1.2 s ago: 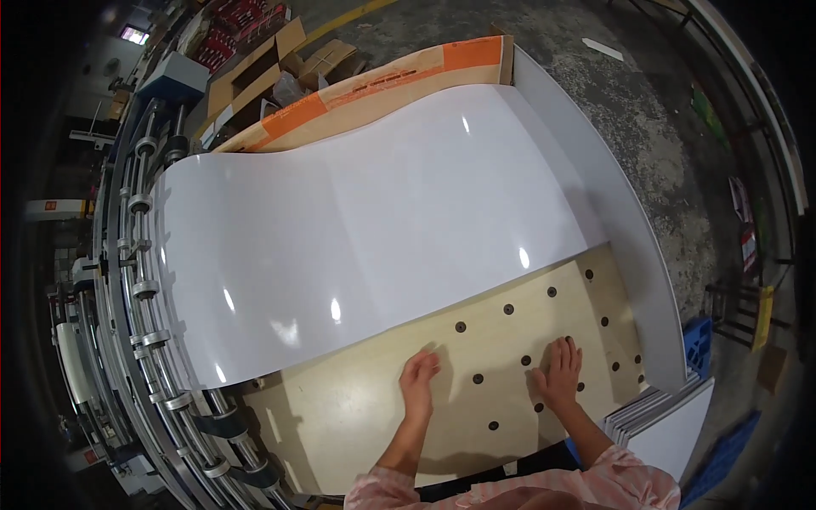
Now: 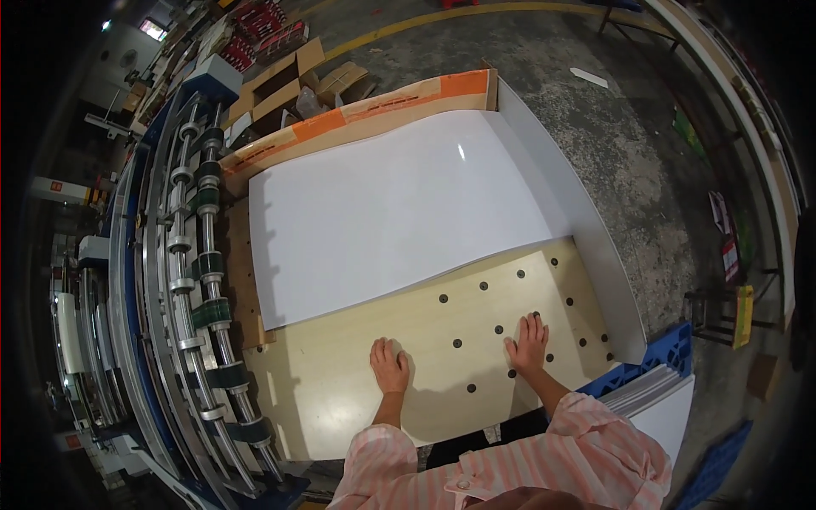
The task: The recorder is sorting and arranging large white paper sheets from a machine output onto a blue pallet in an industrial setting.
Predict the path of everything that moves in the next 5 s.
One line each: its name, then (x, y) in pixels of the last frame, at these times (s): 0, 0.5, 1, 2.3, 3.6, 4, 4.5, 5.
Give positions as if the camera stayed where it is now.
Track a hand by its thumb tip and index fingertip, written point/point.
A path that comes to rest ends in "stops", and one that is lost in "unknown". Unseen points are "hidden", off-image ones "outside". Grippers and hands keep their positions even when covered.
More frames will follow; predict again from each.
left hand: (402, 354)/(390, 342) (392, 353)/(378, 341) (258, 330)/(259, 330) (302, 365)/(296, 357) (456, 334)/(459, 325) (457, 334)/(460, 326) (459, 319)/(461, 313) (446, 262)/(454, 260)
right hand: (510, 342)/(527, 320) (528, 332)/(545, 314) (521, 385)/(535, 366) (524, 385)/(539, 371) unknown

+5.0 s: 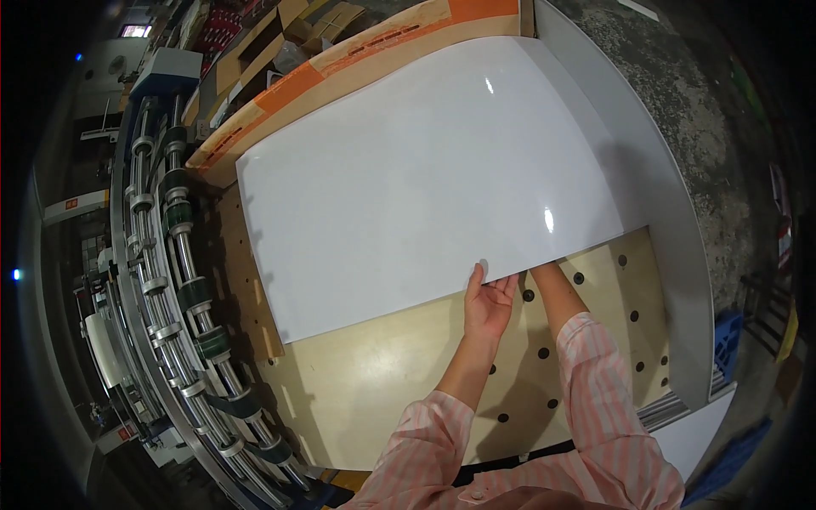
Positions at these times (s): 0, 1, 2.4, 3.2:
stack of large glossy white paper sheets: (421, 185) (438, 183) (425, 187) (429, 193)
left hand: (478, 265)/(489, 258) (475, 265)/(487, 259) (479, 294)/(489, 286) (463, 278)/(484, 274)

